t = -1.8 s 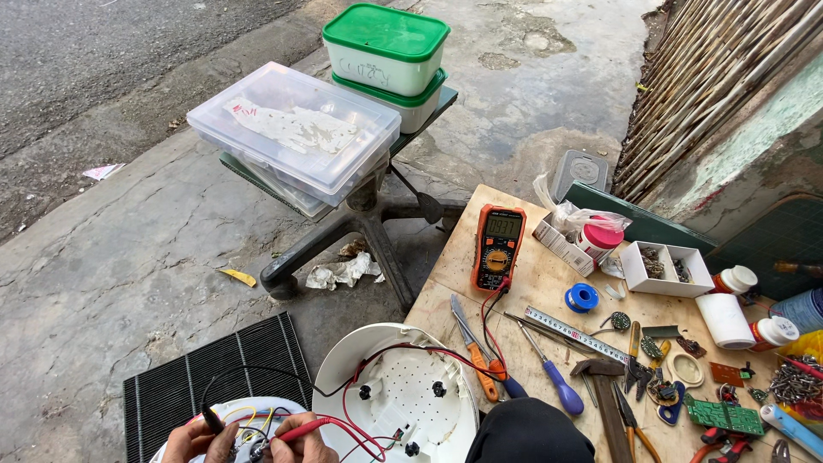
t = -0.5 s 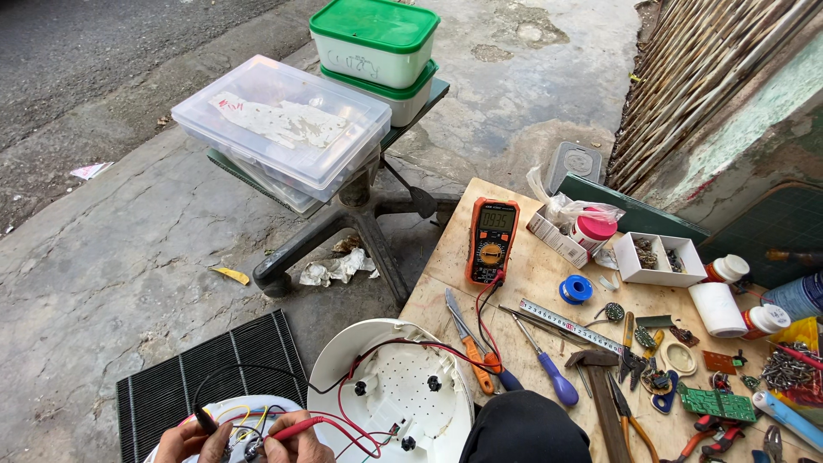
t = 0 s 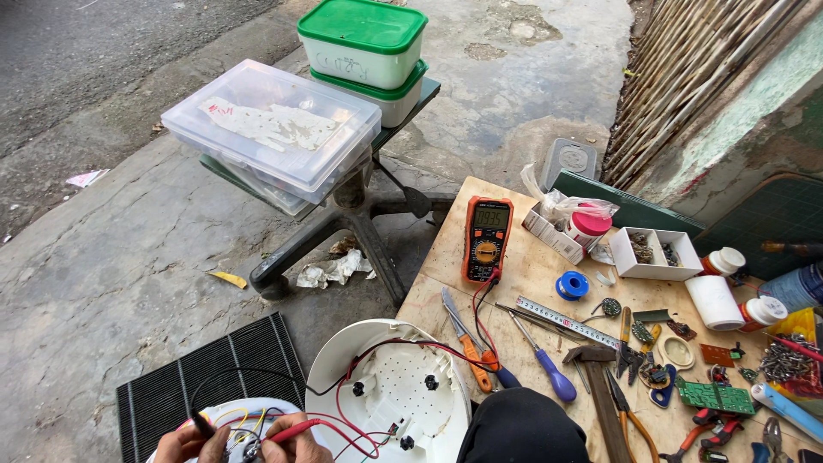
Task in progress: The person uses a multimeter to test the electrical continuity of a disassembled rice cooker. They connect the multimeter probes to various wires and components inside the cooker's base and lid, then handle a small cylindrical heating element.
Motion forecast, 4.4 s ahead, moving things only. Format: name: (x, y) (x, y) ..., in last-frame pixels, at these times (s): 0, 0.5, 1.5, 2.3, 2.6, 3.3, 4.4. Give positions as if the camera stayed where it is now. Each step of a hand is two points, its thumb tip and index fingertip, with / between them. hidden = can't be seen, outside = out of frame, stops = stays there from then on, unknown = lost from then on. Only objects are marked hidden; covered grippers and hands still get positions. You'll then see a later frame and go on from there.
white and green rice cooker: (239, 435) (239, 435) outside stops
red multimeter probe: (291, 431) (358, 412) (487, 304) stops
black multimeter probe: hidden (363, 380) (494, 314) stops
right hand: (267, 450)/(272, 441) (334, 415)/(334, 399) (298, 440)/(288, 450) outside outside outside outside

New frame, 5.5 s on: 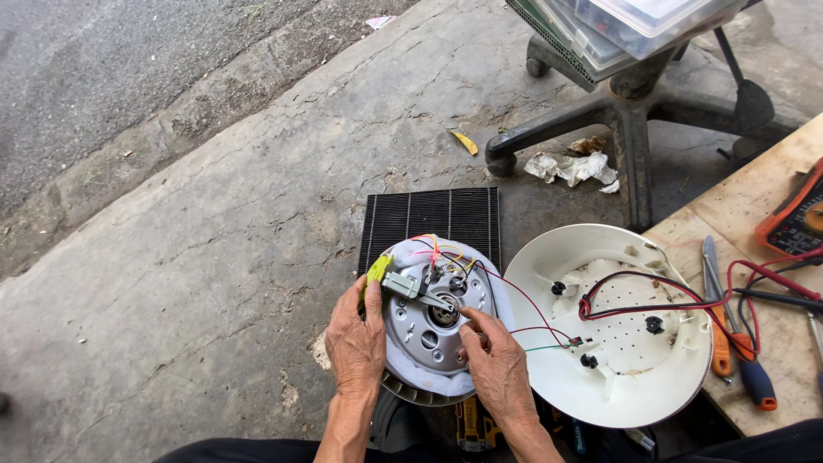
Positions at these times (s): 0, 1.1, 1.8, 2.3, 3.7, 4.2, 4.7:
white and green rice cooker: (435, 319) (441, 318) (426, 316) (422, 319) (431, 290) (427, 290) (438, 287)
left hand: (375, 292)/(367, 282) (365, 333)/(391, 323) (396, 339)/(413, 331) (389, 330)/(398, 327) (380, 317)/(381, 294) (299, 249)/(319, 264) (277, 283)/(288, 281)
right hand: (467, 335)/(459, 314) (729, 298)/(748, 284) (440, 271)/(449, 259) (388, 259)/(407, 239) (431, 245)/(462, 216) (440, 253)/(466, 219) (448, 251)/(471, 220)

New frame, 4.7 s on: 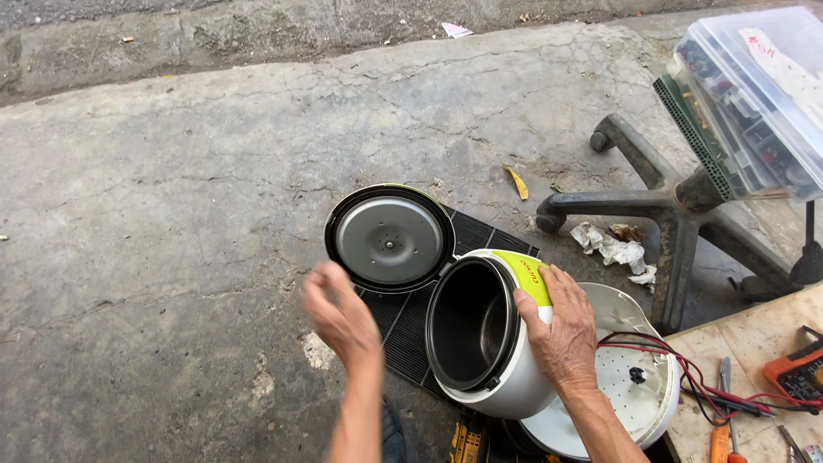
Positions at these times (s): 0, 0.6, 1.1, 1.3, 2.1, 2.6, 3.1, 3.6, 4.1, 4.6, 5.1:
white and green rice cooker: (491, 332) (502, 331) (490, 328) (493, 329) (498, 327) (489, 313) (492, 292) (506, 291) (523, 274) stops
metal inner pot: (468, 324) (449, 312) (249, 329) (274, 318) (293, 322) stops
small cylindrical element with spring: hidden hidden (484, 325) (484, 325) (465, 301) (487, 327) (567, 365) (601, 372) (662, 415) (685, 410) (699, 419)
left hand: (342, 275)/(342, 273) (433, 334)/(434, 330) (286, 322)/(277, 319) (321, 328)/(316, 319) (476, 318)/(466, 299) (504, 348)/(479, 317) (566, 373)/(546, 338) (573, 357)/(597, 363) (625, 392)/(656, 400) (635, 393)/(667, 403) (641, 404)/(663, 404)
right hand: (521, 302)/(544, 276) (521, 301)/(545, 274) (519, 298)/(543, 272) (520, 298)/(543, 272) (500, 288)/(528, 262) (500, 290)/(523, 262) (525, 299)/(546, 265) (580, 307)/(576, 285) outside/(684, 391) (668, 439)/(681, 391) (693, 454)/(697, 410)

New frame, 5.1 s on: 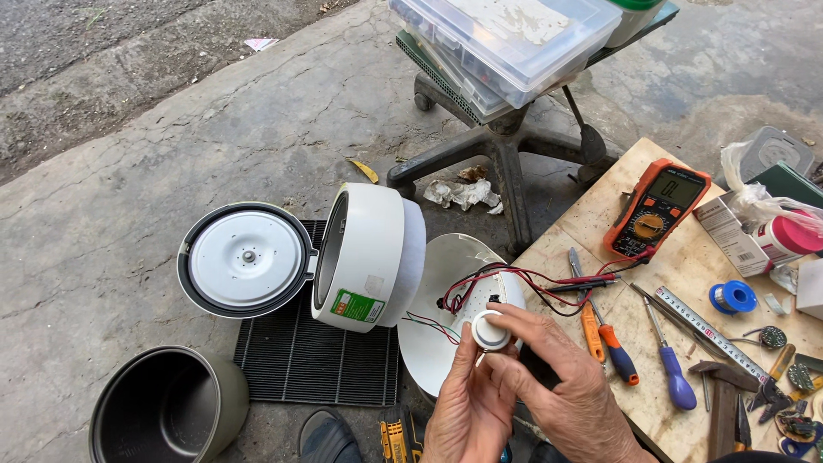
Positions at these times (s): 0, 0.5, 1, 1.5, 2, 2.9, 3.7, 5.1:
small cylindrical element with spring: (490, 331) (498, 345) (495, 350) (488, 348) (498, 353) (487, 351) (493, 346) (502, 355)
left hand: (467, 335)/(492, 323) (475, 345)/(494, 332) (476, 345)/(493, 340) (470, 346)/(485, 338) (481, 350)/(495, 342) (468, 346)/(482, 340) (516, 370)/(483, 328) (518, 375)/(494, 341)
right hand: (497, 362)/(491, 323) (489, 356)/(492, 332) (507, 337)/(493, 337) (502, 344)/(485, 334) (491, 349)/(493, 346) (488, 356)/(480, 341) (518, 345)/(493, 326) (525, 335)/(489, 341)

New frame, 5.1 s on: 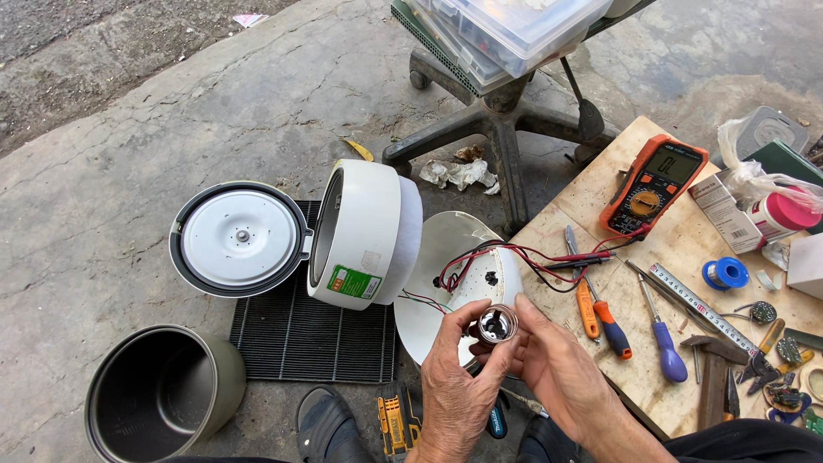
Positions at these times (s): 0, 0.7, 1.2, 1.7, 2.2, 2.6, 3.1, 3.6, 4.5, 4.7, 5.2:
small cylindrical element with spring: (496, 324) (494, 314) (492, 316) (496, 316) (496, 318) (495, 321) (497, 321) (498, 326) (491, 328) (485, 327) (481, 334)
left hand: (513, 344)/(489, 312) (498, 343)/(489, 303) (500, 343)/(482, 312) (490, 347)/(478, 302) (488, 349)/(480, 304) (491, 351)/(484, 308) (492, 353)/(487, 313) (491, 358)/(488, 313) (467, 332)/(478, 307) (468, 331)/(477, 309) (466, 330)/(479, 342)
right hand: (519, 306)/(483, 314) (527, 306)/(496, 315) (526, 312)/(509, 295) (524, 324)/(504, 303) (521, 325)/(503, 306) (512, 333)/(498, 311) (515, 344)/(498, 307) (514, 347)/(502, 315) (482, 350)/(486, 319) (478, 346)/(481, 316) (469, 353)/(480, 323)

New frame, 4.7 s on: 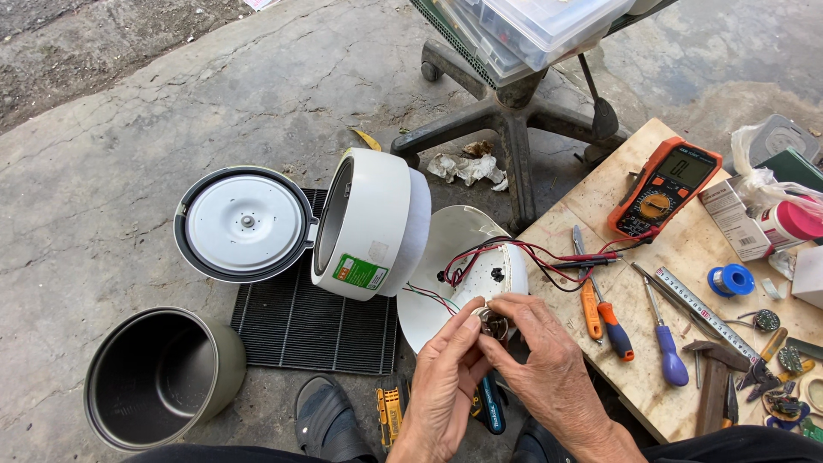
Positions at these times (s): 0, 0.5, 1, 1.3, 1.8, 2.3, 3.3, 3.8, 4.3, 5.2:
small cylindrical element with spring: (492, 323) (488, 330) (474, 335) (478, 336) (470, 340) stops
left hand: (475, 326)/(484, 304) (473, 325)/(486, 337) (448, 318)/(493, 324) (461, 321)/(491, 323) (454, 325)/(481, 325) (457, 327)/(486, 323) (458, 325)/(478, 331) stops
right hand: (484, 341)/(490, 311) (476, 348)/(489, 318) (470, 359)/(474, 320) (467, 363)/(470, 321) (486, 351)/(475, 323) (486, 353)/(482, 345) (482, 354)/(479, 344) stops

